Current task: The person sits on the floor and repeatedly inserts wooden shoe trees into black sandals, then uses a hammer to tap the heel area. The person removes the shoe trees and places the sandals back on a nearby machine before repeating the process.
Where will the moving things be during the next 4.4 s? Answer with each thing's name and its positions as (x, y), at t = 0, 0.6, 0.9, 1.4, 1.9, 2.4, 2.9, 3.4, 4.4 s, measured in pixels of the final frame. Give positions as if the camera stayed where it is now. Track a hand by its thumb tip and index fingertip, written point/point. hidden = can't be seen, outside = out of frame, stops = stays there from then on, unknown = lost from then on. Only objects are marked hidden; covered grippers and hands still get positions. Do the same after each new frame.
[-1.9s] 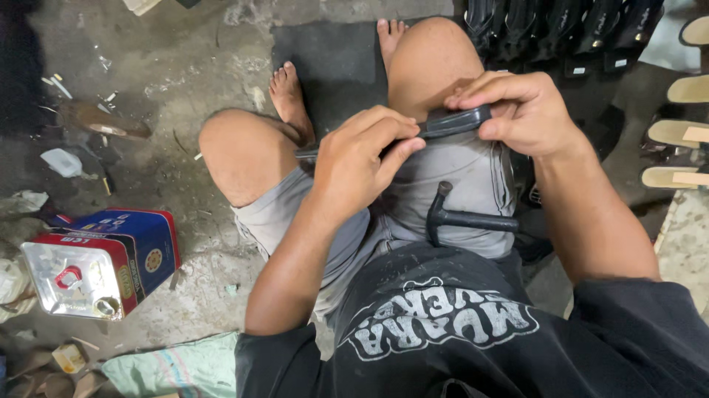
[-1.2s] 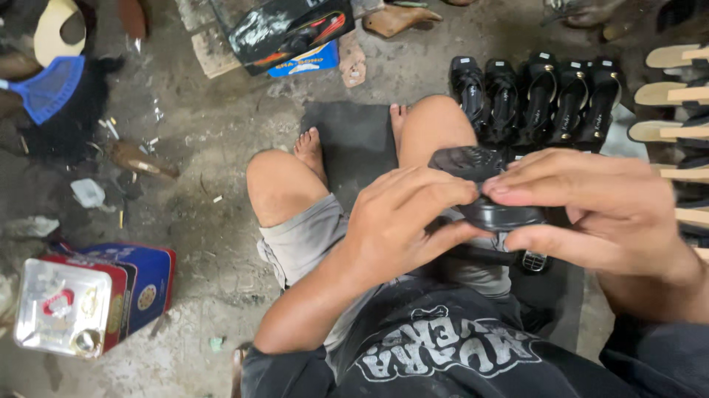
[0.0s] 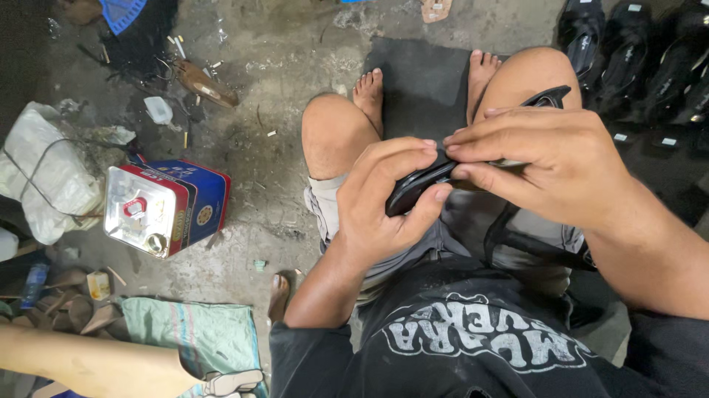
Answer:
black woven-strap sandal: (460, 163) (476, 172) (466, 185) (470, 174) (469, 171) (463, 178) (464, 175) (463, 161) (436, 135)
left hand: (445, 183)/(425, 154) (446, 189)/(432, 182) (452, 228)/(428, 181) (446, 223)/(437, 197) (444, 239)/(433, 198) (421, 202)/(414, 174) (429, 202)/(421, 180) (422, 207)/(410, 189) (441, 180)/(412, 133)
right hand: (461, 173)/(460, 149) (461, 190)/(456, 169) (459, 211)/(460, 180) (452, 223)/(454, 189) (458, 233)/(457, 198) (451, 187)/(448, 165) (446, 191)/(446, 184) (445, 211)/(452, 200) (460, 161)/(444, 149)

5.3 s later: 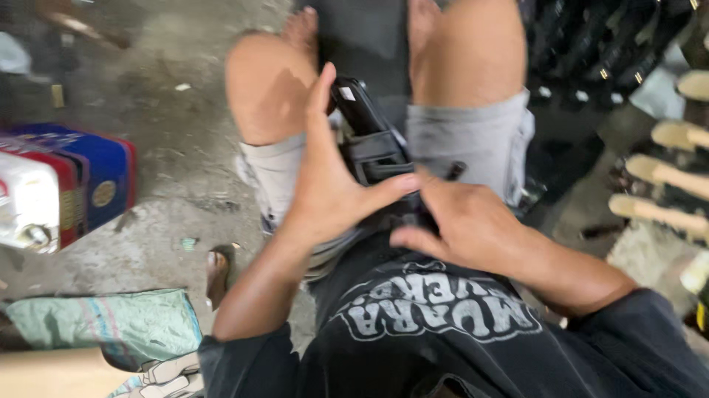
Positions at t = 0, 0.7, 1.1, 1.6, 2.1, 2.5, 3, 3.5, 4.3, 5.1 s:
black woven-strap sandal: (377, 157) (387, 190) (374, 189) (371, 192) (373, 193) (374, 195) (374, 197) (368, 196) (374, 182) (385, 186)
black-handled hammer: (449, 179) (491, 231) (458, 235) (453, 232) (453, 217) (451, 214) (451, 212) (445, 181) (467, 192) (474, 213)
left hand: (410, 184)/(321, 75) (395, 250)/(386, 148) (394, 244)/(373, 153) (386, 240)/(371, 156) (389, 230)/(375, 164) (383, 221)/(378, 168) (380, 215)/(376, 169) (382, 218)/(368, 150) (380, 195)/(364, 134) (399, 207)/(389, 151)
right hand: (408, 226)/(415, 171) (457, 238)/(451, 223) (425, 248)/(420, 236) (421, 241)/(416, 230) (416, 235)/(412, 225) (420, 228)/(414, 218) (417, 218)/(413, 208) (419, 213)/(406, 205) (427, 203)/(425, 194) (435, 217)/(432, 205)

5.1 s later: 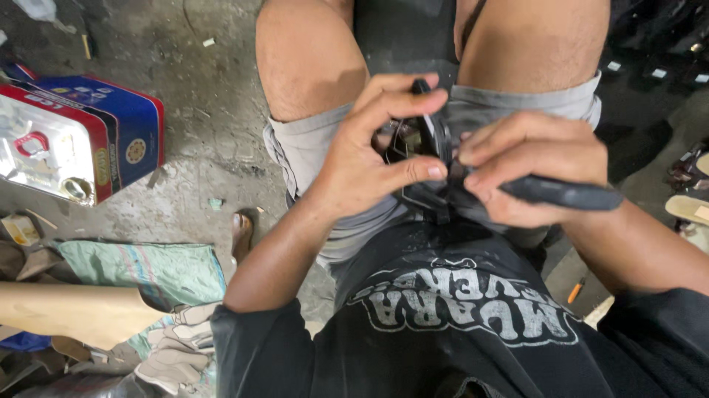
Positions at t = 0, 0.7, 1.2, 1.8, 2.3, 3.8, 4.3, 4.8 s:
black woven-strap sandal: (427, 149) (428, 183) (427, 183) (417, 198) (423, 194) (424, 173) (422, 158) (434, 164)
black-handled hammer: (534, 189) (578, 189) (536, 215) (511, 228) (524, 227) (516, 245) (521, 227) (533, 224)
left hand: (440, 175)/(436, 107) (454, 210)/(457, 153) (443, 226)/(461, 147) (437, 232)/(457, 188) (442, 239)/(451, 163) (441, 207)/(380, 100) (438, 231)/(427, 122) (453, 234)/(451, 134)
right hand: (484, 190)/(483, 176) (510, 217)/(497, 208) (485, 229)/(481, 221) (466, 231)/(470, 226) (483, 244)/(477, 237) (469, 226)/(485, 211) (479, 235)/(480, 223) (486, 238)/(484, 225)

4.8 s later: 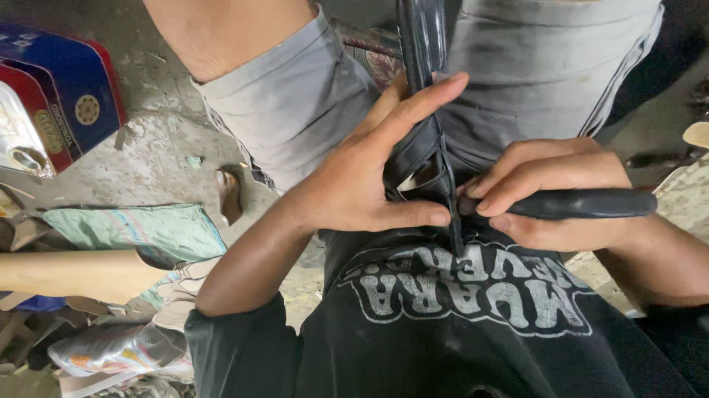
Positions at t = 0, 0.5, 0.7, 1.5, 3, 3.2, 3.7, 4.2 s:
black woven-strap sandal: (427, 133) (442, 139) (430, 141) (439, 156) (519, 122) (454, 29) (467, 18) outside
black-handled hammer: (552, 205) (577, 206) (569, 212) (567, 191) hidden hidden hidden outside
left hand: (450, 220)/(450, 91) (440, 207)/(435, 88) (418, 180)/(413, 71) (432, 190)/(449, 94) (465, 166)/(606, 117) (550, 127)/outside outside unknown
right hand: (491, 219)/(489, 206) (504, 220)/(503, 207) (499, 227)/(496, 215) (487, 207)/(487, 195) (571, 191)/(557, 122) (558, 159)/(573, 87) (490, 165)/(502, 106) (668, 23)/outside

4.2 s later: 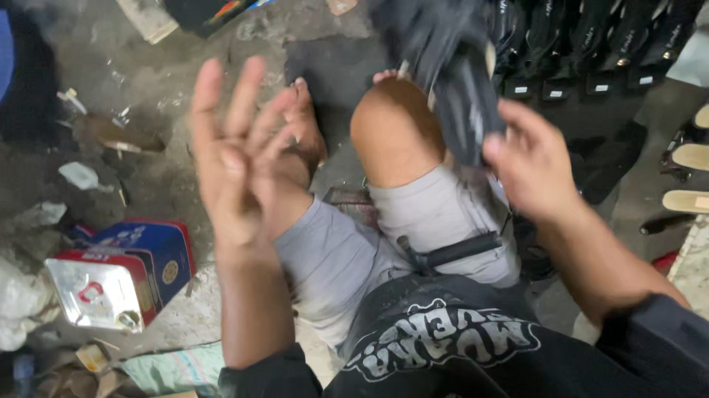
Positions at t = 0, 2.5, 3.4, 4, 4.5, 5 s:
left hand: (248, 152)/(228, 71) outside outside outside outside outside
right hand: (489, 147)/(483, 112) outside outside outside unknown

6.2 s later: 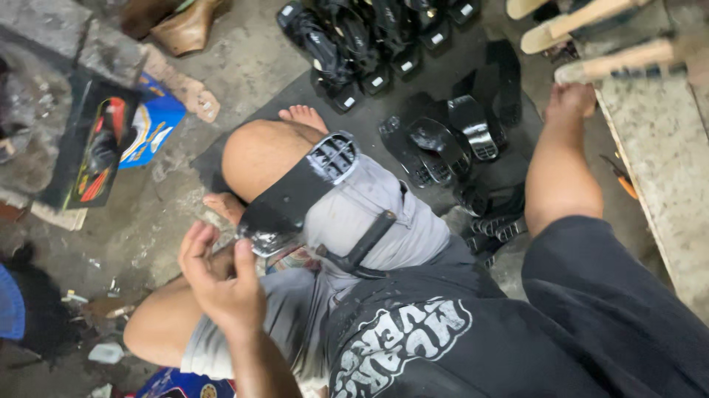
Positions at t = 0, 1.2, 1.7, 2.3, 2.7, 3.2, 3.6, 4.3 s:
black rubber sole: (294, 196) (294, 196) (294, 196) (294, 196) (294, 196) (347, 119) (321, 195) (295, 307)
sandal upper with tan underside: (626, 61) outside outside outside (143, 266) (253, 347) (257, 319) outside
left hand: (247, 244)/(215, 231) (143, 188)/(58, 189) (182, 169)/(145, 144) (149, 166)/(101, 153) (92, 246)/(68, 212) (231, 312)/(188, 288) (248, 292)/(207, 268) outside/(194, 319)
right hand: (584, 56)/(585, 49) (16, 100)/outside (48, 64)/(25, 50) (8, 116)/outside (216, 159)/(213, 147) (379, 73)/(384, 77) (358, 201)/(343, 172) (283, 281)/(261, 260)

